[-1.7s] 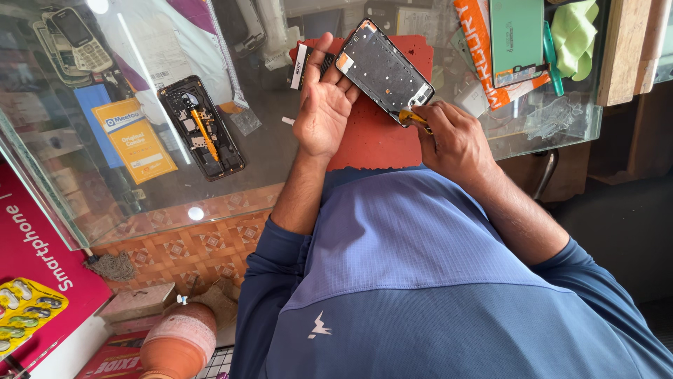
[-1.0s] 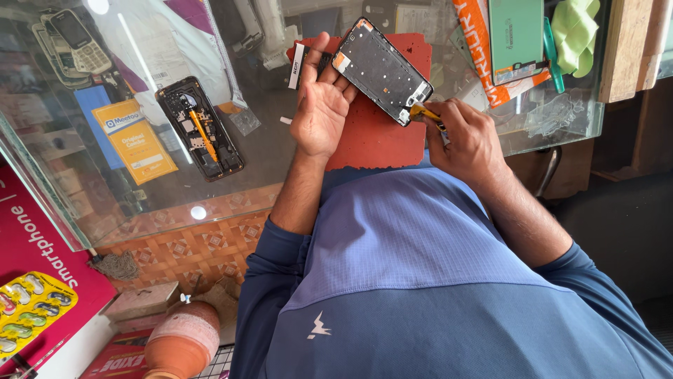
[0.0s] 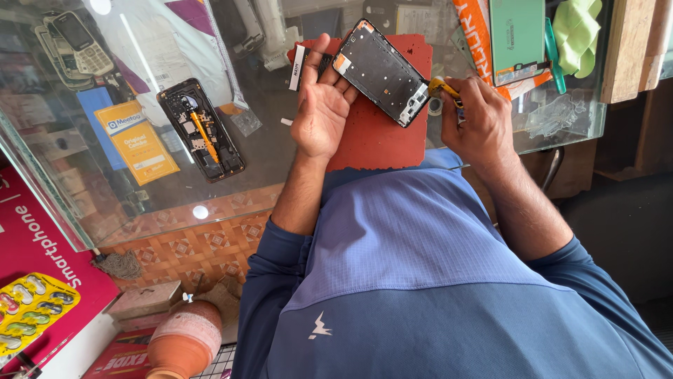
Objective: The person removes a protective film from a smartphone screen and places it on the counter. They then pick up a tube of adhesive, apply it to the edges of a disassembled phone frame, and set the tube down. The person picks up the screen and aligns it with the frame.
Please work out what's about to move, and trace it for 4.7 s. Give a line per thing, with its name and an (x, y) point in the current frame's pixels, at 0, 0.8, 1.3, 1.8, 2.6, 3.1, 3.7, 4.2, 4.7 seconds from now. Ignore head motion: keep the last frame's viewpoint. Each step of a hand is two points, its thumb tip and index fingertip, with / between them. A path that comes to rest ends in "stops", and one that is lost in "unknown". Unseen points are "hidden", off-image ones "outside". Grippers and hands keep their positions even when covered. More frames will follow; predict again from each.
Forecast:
yellow adhesive tube: (455, 97) (390, 84) (404, 72) (414, 60) (407, 75) (419, 89) (431, 100) (440, 111) (482, 86)
right hand: (445, 94)/(449, 84) (390, 88)/(383, 67) (398, 72)/(396, 57) (408, 58)/(407, 42) (402, 75)/(400, 58) (413, 88)/(412, 72) (425, 98)/(426, 89) (434, 108)/(436, 100) (473, 84)/(480, 76)

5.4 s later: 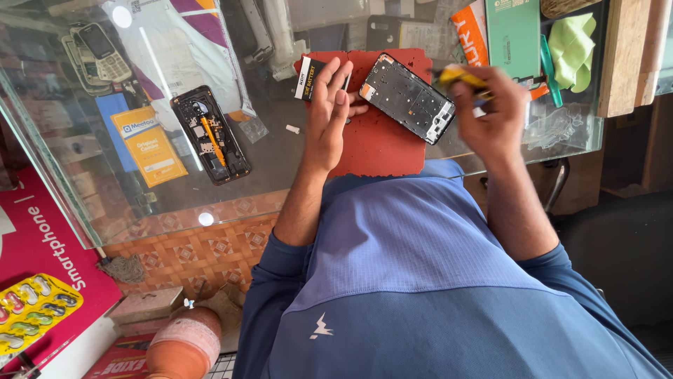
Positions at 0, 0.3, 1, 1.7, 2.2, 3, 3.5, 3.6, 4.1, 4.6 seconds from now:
yellow adhesive tube: (472, 83) (414, 106) (414, 110) (427, 121) (409, 122) (285, 170) (355, 168) (355, 168) (353, 167) (356, 162)
small white tube cap: (292, 128) (292, 128) (292, 128) (292, 128) (292, 128) (318, 126) (390, 158) (389, 159) (386, 158) (371, 161)
left hand: (341, 92)/(337, 60) (334, 95)/(323, 64) (324, 102)/(315, 76) (258, 127)/(283, 89) (300, 143)/(326, 130) (302, 144)/(293, 162) (375, 150)/(353, 161) (374, 152)/(353, 161) (373, 149)/(352, 159) (367, 139)/(353, 157)
right hand: (461, 81)/(461, 72) (413, 107)/(401, 90) (425, 116)/(403, 98) (440, 127)/(419, 108) (402, 122)/(397, 102) (323, 133)/(322, 121) (394, 157)/(398, 149) (395, 157)/(396, 150) (391, 162)/(395, 150) (370, 164)/(381, 158)

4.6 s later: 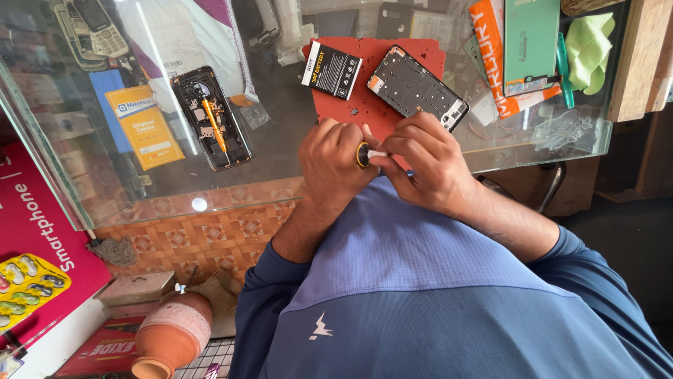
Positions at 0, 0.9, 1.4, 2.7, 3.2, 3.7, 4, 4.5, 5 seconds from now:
black phone frame: (417, 91) (417, 91) (417, 91) (417, 91) (417, 91) (420, 94) (414, 94) (399, 100) (344, 93)
yellow adhesive tube: (363, 155) (382, 141) (470, 52) (454, 11) (454, 11) (454, 11) (454, 11) (454, 11) hidden
small white tube cap: (377, 154) (395, 139) hidden (479, 25) (479, 25) (479, 25) hidden hidden hidden
black and white phone battery: (331, 71) (331, 71) (345, 74) (256, 62) stops
phone screen with green film: (531, 43) (531, 43) (531, 43) (530, 26) (484, 70) (457, 69) (467, 59) (488, 62) (445, 67)
left hand: (374, 132)/(359, 149) (394, 137)/(379, 95) (379, 91)/(355, 35) (357, 101)/(337, 80) (359, 109)/(357, 92) (367, 98)/(378, 81) (374, 92)/(392, 65) (358, 91)/(381, 61) (283, 87)/(332, 48)
right hand: (377, 157)/(388, 151) (383, 149)/(389, 132) (448, 58)/(459, 42) (506, 63)/(579, 17) (495, 87)/(480, 49) (472, 65)/(448, 47) (492, 63)/(456, 50) (511, 87)/(466, 42) (512, 71)/(454, 29)

